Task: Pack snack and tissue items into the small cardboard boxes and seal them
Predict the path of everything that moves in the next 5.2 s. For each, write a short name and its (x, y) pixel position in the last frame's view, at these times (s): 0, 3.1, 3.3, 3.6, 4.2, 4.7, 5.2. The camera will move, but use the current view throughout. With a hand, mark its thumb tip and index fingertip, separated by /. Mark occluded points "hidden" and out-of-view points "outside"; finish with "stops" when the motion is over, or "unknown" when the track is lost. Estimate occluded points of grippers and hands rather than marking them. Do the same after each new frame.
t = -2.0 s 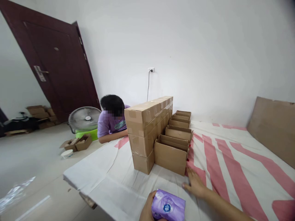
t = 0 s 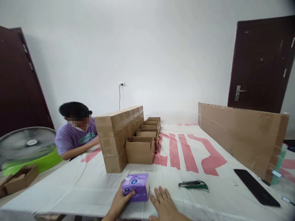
purple tissue pack: (136, 187) (137, 163) stops
small taped cardboard box: hidden (122, 146) (122, 146) (122, 146) (108, 169) (126, 172) (152, 162)
left hand: (134, 190)/(130, 178) (135, 169)/(126, 164) (136, 176)/(129, 168) (122, 174)/(122, 168) (94, 167)/(94, 165) (109, 175)/(104, 171) (134, 178)/(136, 177)

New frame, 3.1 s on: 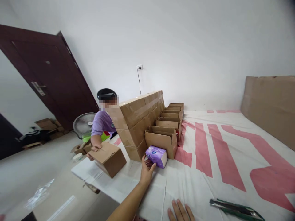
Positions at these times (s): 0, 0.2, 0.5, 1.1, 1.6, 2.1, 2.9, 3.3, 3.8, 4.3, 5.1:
small taped cardboard box: (108, 158) (108, 158) (108, 158) (121, 168) (132, 188) (164, 205) (124, 168) (127, 168) (124, 171) stops
green utility knife: (237, 211) (237, 211) (237, 211) (237, 211) (237, 211) (237, 211) (229, 193) (169, 172) (155, 169) (161, 166) (167, 168)
left hand: (154, 162)/(145, 155) (154, 171)/(148, 161) (137, 173)/(138, 165) (116, 156)/(117, 153) (126, 169)/(123, 162) (148, 185)/(152, 182) (144, 186)/(153, 174) (144, 186)/(153, 175) (143, 186)/(153, 174) (144, 187)/(153, 174) (145, 188)/(153, 175)

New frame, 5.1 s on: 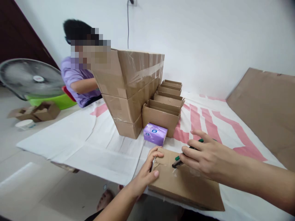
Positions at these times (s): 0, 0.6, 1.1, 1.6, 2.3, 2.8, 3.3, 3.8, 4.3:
green utility knife: (190, 153) (194, 154) (209, 152) (225, 167) (229, 183) stops
left hand: (158, 172)/(162, 157) (160, 174)/(162, 157) (159, 172)/(162, 156) (159, 172)/(162, 156) (159, 172)/(162, 156) (159, 172)/(162, 157) (159, 172)/(162, 156) (160, 172)/(162, 157) (150, 164)/(162, 156)
right hand: (189, 160)/(186, 162) (192, 161)/(189, 164) (204, 161)/(202, 167) (241, 164)/(225, 164) (214, 164)/(208, 162) (182, 170)/(179, 175) (209, 183)/(203, 177) (201, 178)/(198, 182) (212, 177)/(207, 180)

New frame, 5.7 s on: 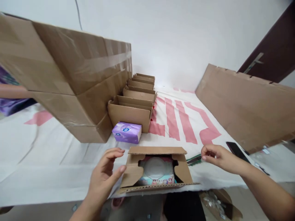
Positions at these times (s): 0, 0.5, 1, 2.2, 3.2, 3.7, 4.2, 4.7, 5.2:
small taped cardboard box: (157, 171) (157, 171) (158, 170) (164, 175) (160, 174) (161, 173) (160, 173) (154, 167) (138, 164)
teal wet wipes pack: (157, 172) (157, 172) (157, 172) (157, 172) (148, 175) (157, 177) (163, 178) (163, 174) (148, 146)
left hand: (124, 164)/(122, 156) (124, 165)/(127, 164) (117, 181)/(136, 173) (122, 212)/(143, 183) (131, 193)/(138, 188) (133, 190)/(136, 190) (134, 185)/(136, 189) (129, 182)/(126, 187) (106, 178)/(101, 181)
right hand: (202, 157)/(205, 160) (217, 180)/(216, 176) (201, 155)/(198, 155) (190, 171)/(178, 151) (164, 173)/(152, 168) (143, 181)/(142, 179) (155, 186)/(153, 175) (171, 171)/(154, 170) (158, 158)/(155, 132)

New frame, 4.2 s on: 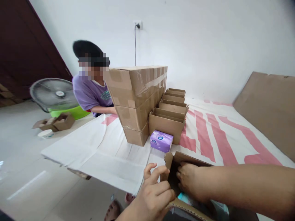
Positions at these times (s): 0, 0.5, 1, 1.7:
small taped cardboard box: (196, 192) (190, 183) (173, 174) (171, 164)
teal wet wipes pack: (196, 201) (198, 195) (187, 158) (191, 112)
left hand: (173, 194)/(174, 199) (168, 189)/(165, 193) (149, 177)/(146, 178) (190, 108)/(185, 104)
right hand: (186, 206)/(184, 193) (209, 195)/(188, 186) (198, 174)/(192, 146) (201, 105)/(195, 106)

